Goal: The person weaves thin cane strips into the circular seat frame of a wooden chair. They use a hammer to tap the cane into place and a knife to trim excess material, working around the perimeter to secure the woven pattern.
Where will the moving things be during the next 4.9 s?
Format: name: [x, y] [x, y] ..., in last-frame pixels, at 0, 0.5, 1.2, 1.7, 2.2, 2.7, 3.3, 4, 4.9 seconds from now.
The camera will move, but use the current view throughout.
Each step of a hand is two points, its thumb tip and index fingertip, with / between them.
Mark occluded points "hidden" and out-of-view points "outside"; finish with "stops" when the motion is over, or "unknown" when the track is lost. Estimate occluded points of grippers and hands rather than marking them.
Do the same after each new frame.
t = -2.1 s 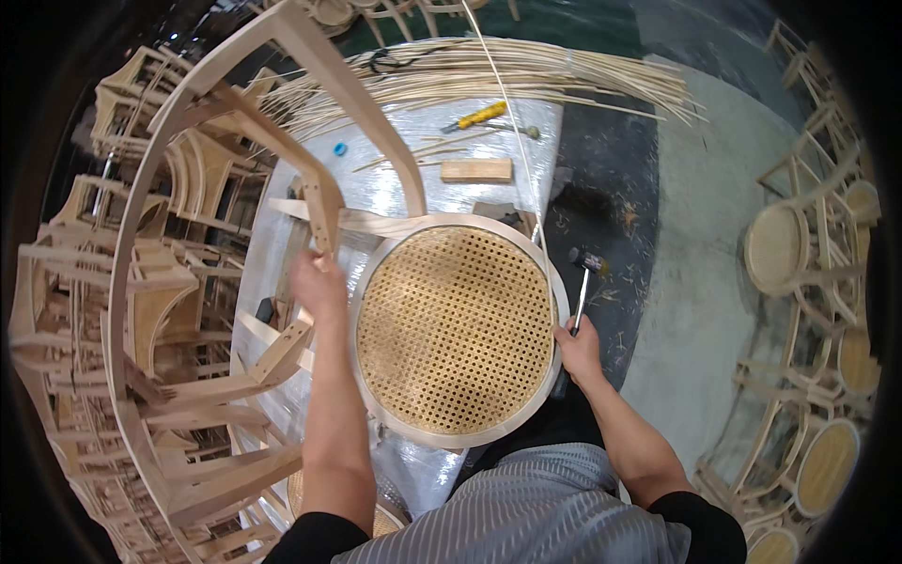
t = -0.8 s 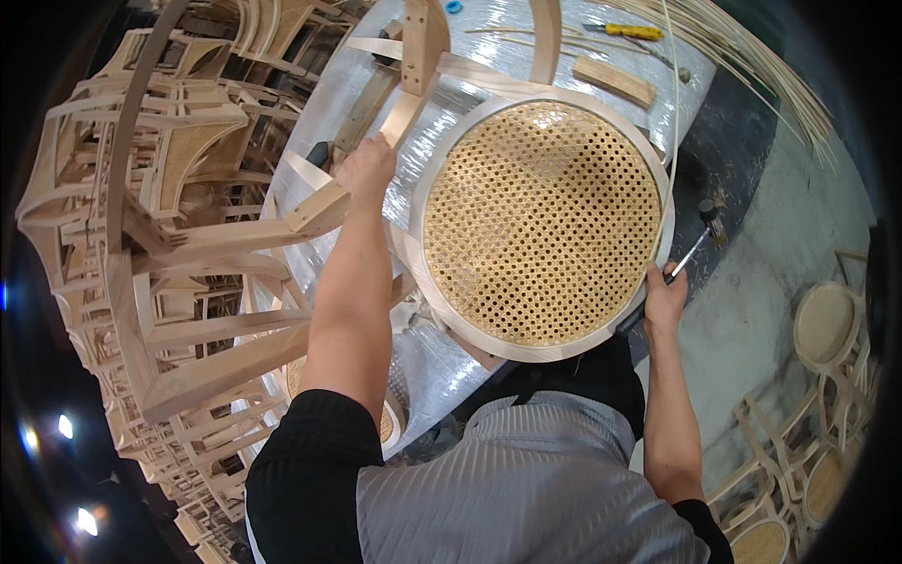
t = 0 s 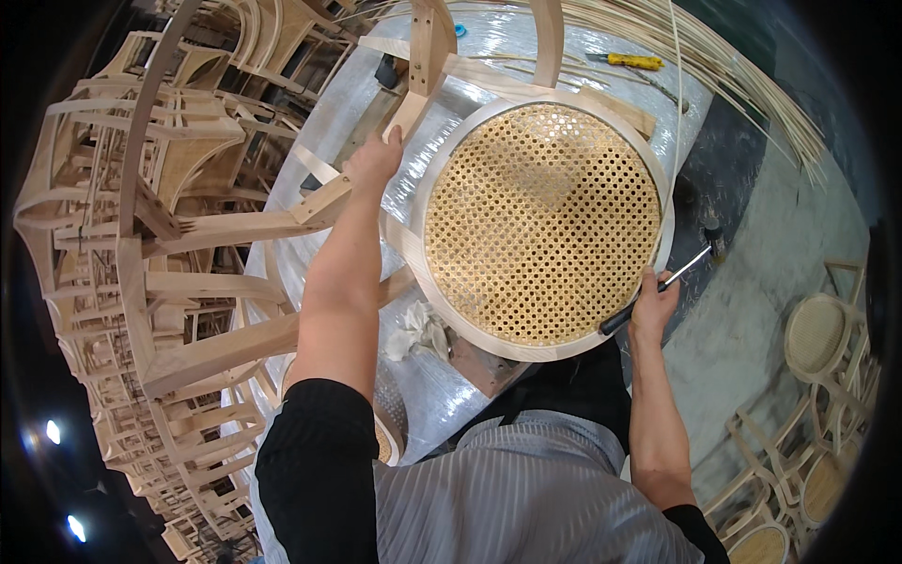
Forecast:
wooden chair with round woven cane panel: [543, 224] [556, 230] [545, 233] [544, 235] [545, 235] [561, 219] [541, 232] [534, 245] [534, 246]
mallet with black grip: [674, 278] [684, 296] [680, 278] [675, 275] [680, 285] [687, 274] [671, 282] [664, 285] [627, 361]
long thin cane strip: [679, 127] [679, 127] [679, 127] [679, 127] [679, 127] [679, 127] [679, 127] [663, 138] [671, 160]
left hand: [400, 126]/[377, 136] [417, 125]/[397, 136] [399, 136]/[382, 152] [396, 140]/[382, 153] [395, 141]/[383, 143] [450, 168]/[424, 143] [561, 253]/[572, 224] [645, 245]/[657, 228] [656, 252]/[671, 237]
right hand: [648, 265]/[655, 275] [657, 283]/[666, 292] [653, 272]/[665, 276] [651, 272]/[661, 274] [649, 274]/[661, 278] [663, 260]/[668, 258] [646, 269]/[658, 278] [634, 276]/[647, 285] [623, 387]/[636, 364]

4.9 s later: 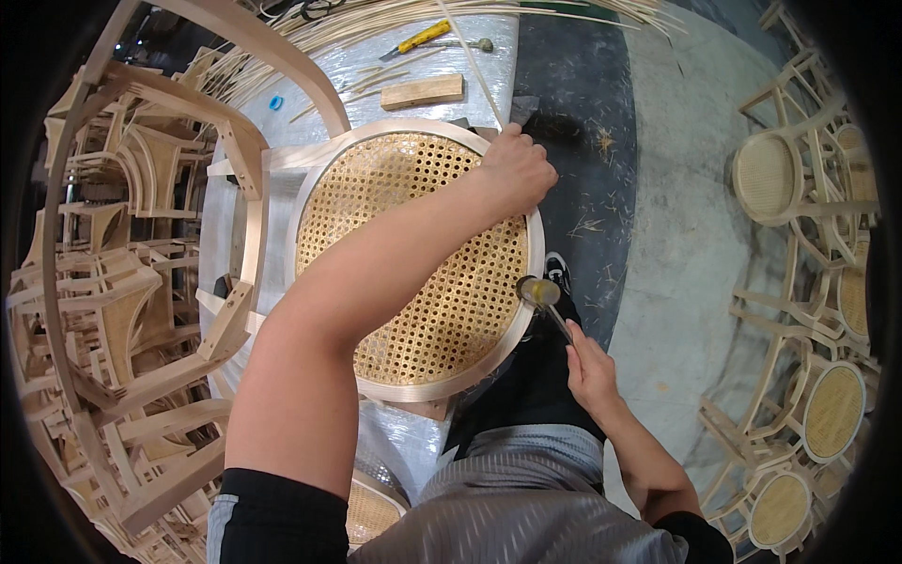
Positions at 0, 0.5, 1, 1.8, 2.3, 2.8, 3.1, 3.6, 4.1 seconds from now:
mallet with black grip: [560, 323] [584, 337] [561, 324] [561, 297] [572, 283] [551, 273] [564, 258] [555, 256] [548, 257]
long thin cane strip: [496, 116] [507, 130] [512, 128] [506, 127] [480, 111] [441, 115] [406, 116] [427, 103] [402, 130]
left hand: [529, 208]/[538, 186] [528, 233]/[534, 201] [531, 229]/[535, 198] [530, 227]/[542, 196] [524, 187]/[531, 168] [508, 179]/[511, 169] [484, 161]/[483, 152] [489, 160]/[494, 153] [486, 155]/[488, 147]
right hand: [571, 348]/[570, 321] [578, 363]/[581, 334] [574, 354]/[574, 328] [572, 325]/[572, 295] [578, 313]/[584, 282] [566, 299]/[565, 271] [573, 296]/[577, 263] [571, 286]/[573, 256] [557, 288]/[558, 258]

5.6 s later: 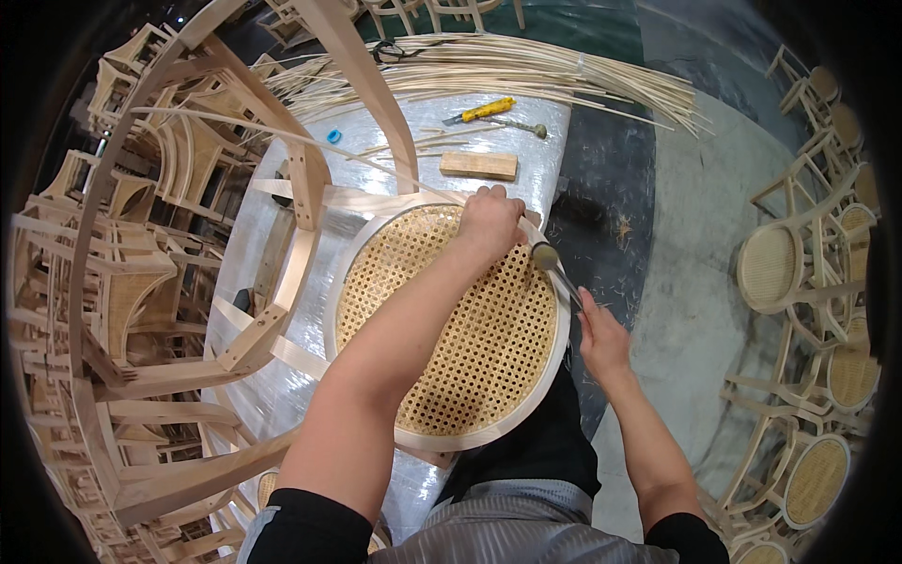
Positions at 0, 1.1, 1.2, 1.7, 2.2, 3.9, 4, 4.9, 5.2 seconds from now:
mallet with black grip: [568, 285] [564, 261] [552, 252] [547, 241] [524, 226] [479, 193] [465, 213] [452, 205] [447, 206]
long thin cane strip: [440, 193] [366, 208] [371, 211] [368, 207] [352, 222] [330, 264] [330, 263] [326, 320] [323, 309]
left hand: [519, 236]/[508, 224] [444, 207]/[435, 204] [445, 209]/[437, 206] [446, 206]/[437, 204] [408, 217]/[415, 211] [376, 248]/[397, 220] [376, 248]/[396, 220] [363, 276]/[381, 244] [363, 277]/[378, 244]
right hand: [586, 313]/[587, 283] [570, 287]/[568, 253] [571, 281]/[566, 251] [559, 268]/[552, 236] [546, 250]/[533, 219] [502, 212]/[470, 191] [501, 215]/[469, 198] [486, 210]/[454, 196] [481, 212]/[458, 198]

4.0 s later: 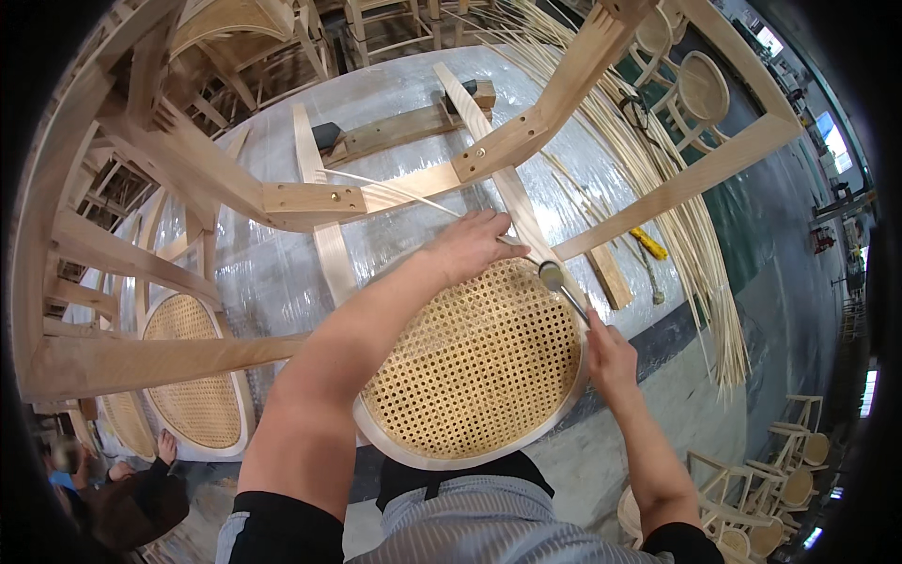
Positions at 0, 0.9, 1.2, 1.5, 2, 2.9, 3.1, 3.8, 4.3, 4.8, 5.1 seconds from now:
mallet with black grip: [576, 306] [573, 289] [571, 286] [603, 273] [598, 208] [610, 210] [589, 224] [583, 277] [573, 271] [567, 275] [598, 293]
long thin cane strip: [448, 211] [393, 247] [400, 235] [402, 233] [400, 231] [411, 244] [387, 244] [403, 232] [410, 227] stops
left hand: [494, 247]/[531, 249] [462, 255]/[502, 250] [459, 254]/[498, 245] [450, 257]/[493, 250] [458, 249]/[495, 244] [459, 256]/[502, 247] [451, 257]/[496, 243] [459, 247]/[502, 242] stops
right hand: [592, 335]/[592, 304] [587, 318]/[584, 288] [585, 318]/[584, 293] [596, 302]/[604, 302] [602, 238]/[609, 228] [603, 232]/[616, 219] [599, 262]/[609, 250] [592, 309]/[592, 296] [585, 295]/[585, 291] [582, 291]/[582, 284] [611, 316]/[612, 307]

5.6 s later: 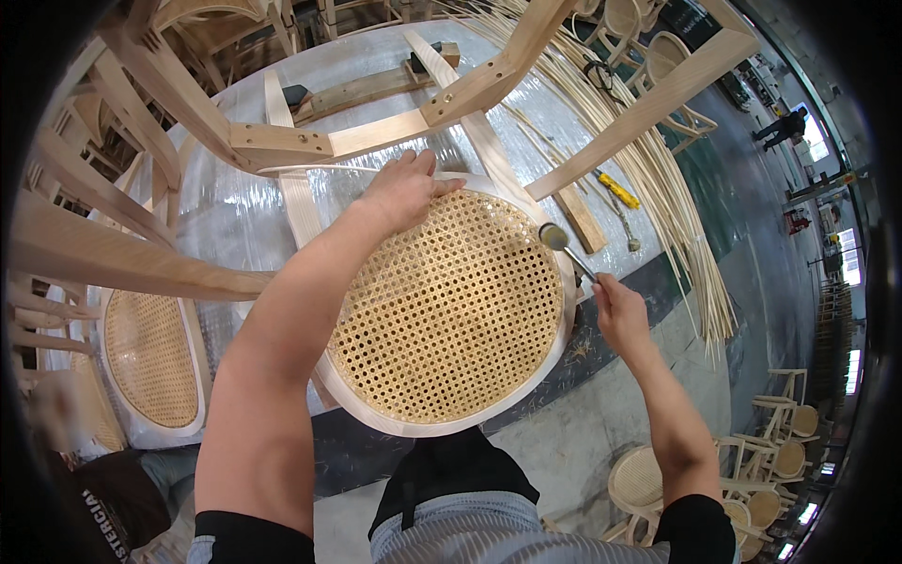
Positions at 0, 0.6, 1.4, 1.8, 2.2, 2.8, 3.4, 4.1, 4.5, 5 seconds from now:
mallet with black grip: [581, 265] [591, 296] [589, 352] [608, 341] [654, 190] [660, 123] [669, 117] [653, 104] [651, 102] [660, 98]
left hand: [419, 192]/[459, 185] [413, 191]/[455, 183] [415, 194]/[455, 186] [411, 191]/[444, 180] [288, 261]/[283, 222] [83, 278]/[105, 248] [89, 284]/[117, 248] [88, 290]/[134, 233] [123, 306]/[161, 249] [123, 307]/[164, 256]
right hand: [597, 278]/[597, 269] [601, 321]/[602, 308] [593, 374]/[593, 365] [595, 353]/[593, 364] [645, 193]/[631, 201] [673, 99]/[647, 88] [680, 84]/[652, 73] [664, 77]/[638, 67] [668, 72]/[642, 64] [676, 71]/[646, 61]

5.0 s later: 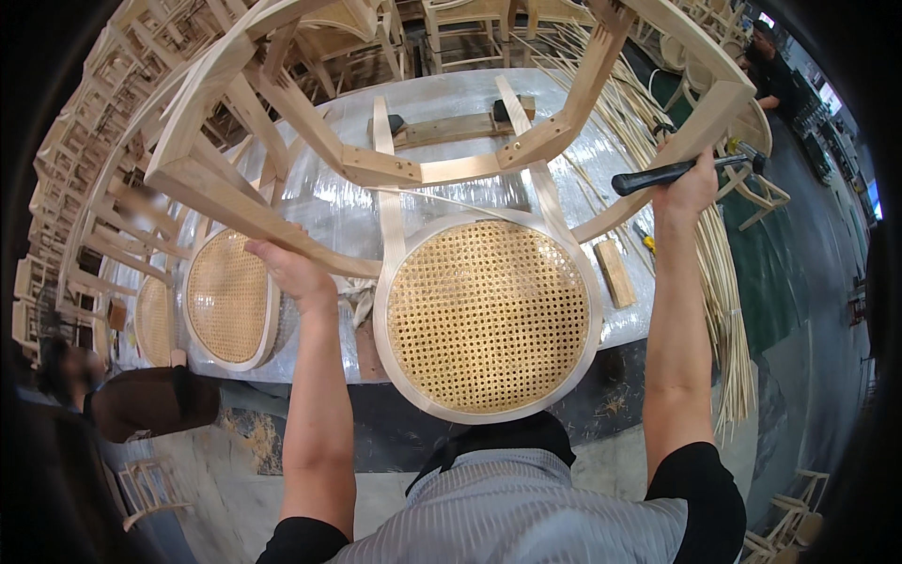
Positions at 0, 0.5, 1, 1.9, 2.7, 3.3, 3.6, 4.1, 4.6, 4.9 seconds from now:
mallet with black grip: [693, 168] [679, 283] [648, 311] [635, 310] [634, 310] [635, 309] [637, 310] [638, 258] [627, 241] [635, 246]
long thin cane strip: [459, 204] [459, 204] [467, 215] [399, 247] [398, 245] [401, 244] [401, 243] [393, 250] stops
left hand: [243, 245]/[280, 222] [389, 264]/[380, 242] [457, 216]/[459, 210] [469, 223]/[452, 226] [470, 222]/[450, 225] [467, 224]/[453, 226] [467, 223]/[454, 224] [463, 224]/[447, 226] stops
right hand: [709, 141]/[684, 131] [676, 262]/[665, 276] [638, 307]/[633, 320] [626, 306]/[624, 316] [627, 305]/[626, 317] [626, 305]/[625, 317] [627, 305]/[627, 317] [635, 260]/[639, 262] [609, 263]/[619, 246] [604, 274]/[625, 239]

